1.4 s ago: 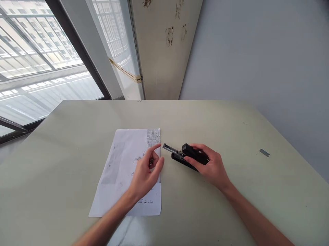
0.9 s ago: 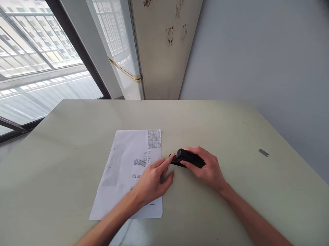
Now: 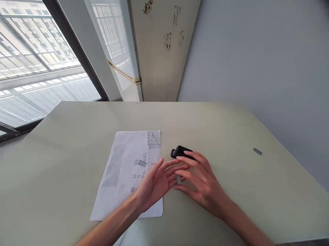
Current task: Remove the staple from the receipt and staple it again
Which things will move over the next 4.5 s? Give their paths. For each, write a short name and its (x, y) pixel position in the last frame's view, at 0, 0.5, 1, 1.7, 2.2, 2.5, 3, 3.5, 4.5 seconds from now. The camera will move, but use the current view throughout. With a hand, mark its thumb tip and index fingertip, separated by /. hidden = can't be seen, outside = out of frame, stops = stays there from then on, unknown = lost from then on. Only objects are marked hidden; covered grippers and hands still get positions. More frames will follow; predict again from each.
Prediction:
black stapler: (183, 152) (183, 152) (183, 152) (195, 158) (213, 159) (222, 155) (174, 134) (138, 122) (138, 123)
white paper with receipts: (131, 174) (131, 174) (131, 174) (131, 174) (177, 173) (240, 171) (239, 173) stops
short strip of staples: (179, 180) (218, 167) (253, 155) stops
left hand: (163, 157)/(182, 163) (173, 166)/(180, 172) (151, 160)/(153, 159) (124, 155)/(124, 153) (165, 172)/(171, 157) (221, 166)/(225, 162) (157, 161)/(159, 165) (137, 155)/(131, 165) (143, 157)/(136, 166)
right hand: (181, 181)/(179, 173) (246, 154)/(250, 153) (199, 166)/(198, 152) (191, 160)/(191, 154) (204, 163)/(202, 159) (209, 156)/(208, 150) (173, 137)/(173, 133) (140, 129)/(142, 120) (171, 144)/(168, 142)

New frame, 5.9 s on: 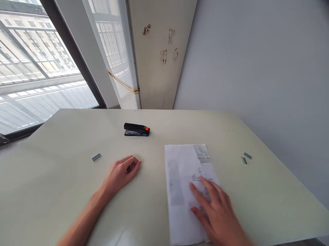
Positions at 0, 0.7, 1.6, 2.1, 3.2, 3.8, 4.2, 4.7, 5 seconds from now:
black stapler: (137, 130) (136, 132) (191, 166) (192, 166) (191, 165) (198, 166) stops
white paper with receipts: (191, 187) (141, 189) stops
long strip of staples: (96, 157) (97, 158) (148, 183) (162, 160) hidden (165, 165) (166, 161) (171, 163) (172, 167)
left hand: (139, 163)/(134, 171) (101, 159)/(98, 158) (148, 182)/(147, 184) (160, 160)/(159, 162) (176, 169)/(176, 163) (170, 172)/(170, 160) (166, 162)/(165, 161) (170, 165)/(173, 163) (172, 168)/(172, 166)
right hand: (194, 206)/(191, 185) (142, 136)/(139, 127) (193, 169)/(190, 164) (205, 157)/(195, 156) (194, 168)/(191, 160) (199, 170)/(198, 165) stops

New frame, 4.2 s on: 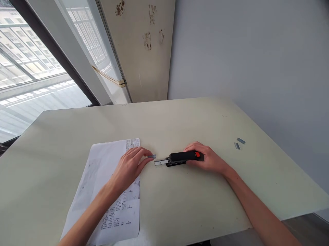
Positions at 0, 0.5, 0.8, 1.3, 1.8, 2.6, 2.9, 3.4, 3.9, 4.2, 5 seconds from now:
black stapler: (185, 158) (185, 158) (185, 158) (185, 158) (184, 158) (185, 164) (184, 165) (183, 165) (185, 162) (185, 162) (178, 166)
white paper with receipts: (107, 187) (107, 187) (107, 187) (107, 187) (107, 187) (107, 187) (107, 187) (110, 194) (136, 203) (141, 204) (147, 204)
long strip of staples: (152, 156) (156, 159) (158, 162) (159, 162) (162, 166) hidden hidden hidden hidden hidden hidden
left hand: (152, 157)/(151, 156) (155, 161)/(159, 158) (157, 163)/(159, 161) (159, 164)/(160, 162) (156, 170)/(158, 168) (180, 174)/(175, 168) (168, 168)/(166, 162) (126, 141)/(122, 146) (154, 150)/(151, 148) (155, 146)/(153, 146) (167, 195)/(172, 178)
right hand: (186, 162)/(185, 156) (187, 162)/(184, 155) (186, 162)/(185, 155) (187, 162)/(185, 155) (189, 159)/(184, 152) (195, 148)/(182, 145) (189, 163)/(182, 152) (184, 167)/(184, 160) (182, 165)/(183, 159) (182, 166)/(185, 160) (171, 148)/(166, 145)

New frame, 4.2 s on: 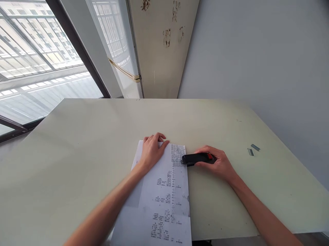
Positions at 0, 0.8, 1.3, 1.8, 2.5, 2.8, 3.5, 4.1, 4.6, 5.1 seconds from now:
black stapler: (197, 159) (190, 161) (187, 162) (185, 162) (185, 162) (185, 162) (211, 159) (189, 162) (191, 152) (193, 151)
white paper with receipts: (156, 191) (162, 192) (165, 192) (165, 192) (165, 192) (165, 192) (165, 192) (158, 187) (146, 175) (147, 174)
left hand: (167, 141)/(165, 141) (177, 188)/(182, 173) (180, 186)/(186, 173) (180, 186)/(187, 173) (181, 185)/(187, 173) (181, 186)/(188, 173) (180, 185)/(187, 171) (168, 177)/(176, 164) (145, 153)/(149, 137) (131, 139)/(129, 132)
right hand: (194, 162)/(197, 157) (185, 144)/(179, 141) (181, 148)/(176, 144) (181, 148)/(176, 144) (182, 148)/(176, 144) (182, 148)/(176, 144) (179, 151)/(174, 143) (194, 149)/(186, 152) (202, 143)/(196, 152) (202, 140)/(198, 151)

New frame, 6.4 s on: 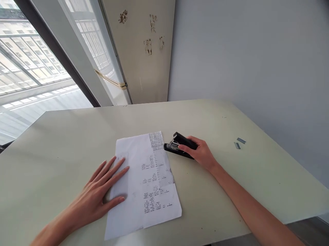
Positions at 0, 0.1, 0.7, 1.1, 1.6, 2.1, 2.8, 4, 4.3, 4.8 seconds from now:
black stapler: (181, 146) (181, 145) (189, 138) (180, 145) (153, 155) (154, 157) (155, 158) (153, 160) (151, 170) (151, 164)
white paper with receipts: (141, 180) (153, 175) (216, 150) (210, 153) stops
left hand: (124, 198)/(128, 169) (135, 190)/(140, 163) (197, 155)/(195, 150) (160, 157)/(163, 155) (145, 163)/(146, 156) (145, 162)/(144, 160) (144, 162)/(144, 160) (119, 143)/(128, 148) (121, 145)/(133, 148) (122, 148)/(131, 148)
right hand: (179, 146)/(184, 149) (180, 144)/(185, 148) (187, 136)/(189, 140) (176, 147)/(182, 147) (150, 161)/(154, 155) (166, 142)/(160, 148) (167, 143)/(164, 145) (151, 163)/(156, 158) (150, 161)/(152, 161) (151, 158)/(152, 153)

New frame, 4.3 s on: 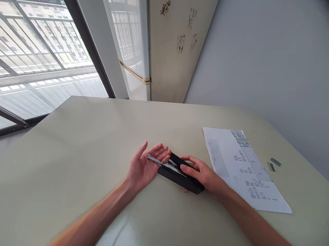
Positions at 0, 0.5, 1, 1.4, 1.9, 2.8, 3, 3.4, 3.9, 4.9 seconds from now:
black stapler: (180, 174) (182, 167) (185, 161) (183, 152) (145, 121) (148, 118) stops
long strip of staples: hidden hidden hidden hidden (146, 165) (159, 167) (207, 163) (290, 168) (282, 169) (281, 173)
left hand: (148, 140)/(161, 146) (150, 143)/(157, 145) (169, 171)/(173, 151) (156, 153)/(161, 151) (142, 144)/(155, 145) (149, 145)/(163, 149) (151, 145)/(164, 150) (150, 137)/(156, 135) (151, 127)/(154, 124) (160, 171)/(146, 173)
right hand: (181, 164)/(177, 162) (184, 162)/(179, 155) (185, 160)/(185, 150) (181, 154)/(184, 144) (147, 125)/(145, 117) (164, 168)/(156, 162) (208, 166)/(206, 156) (285, 171)/(291, 170) (287, 169)/(287, 166) (215, 165)/(210, 166)

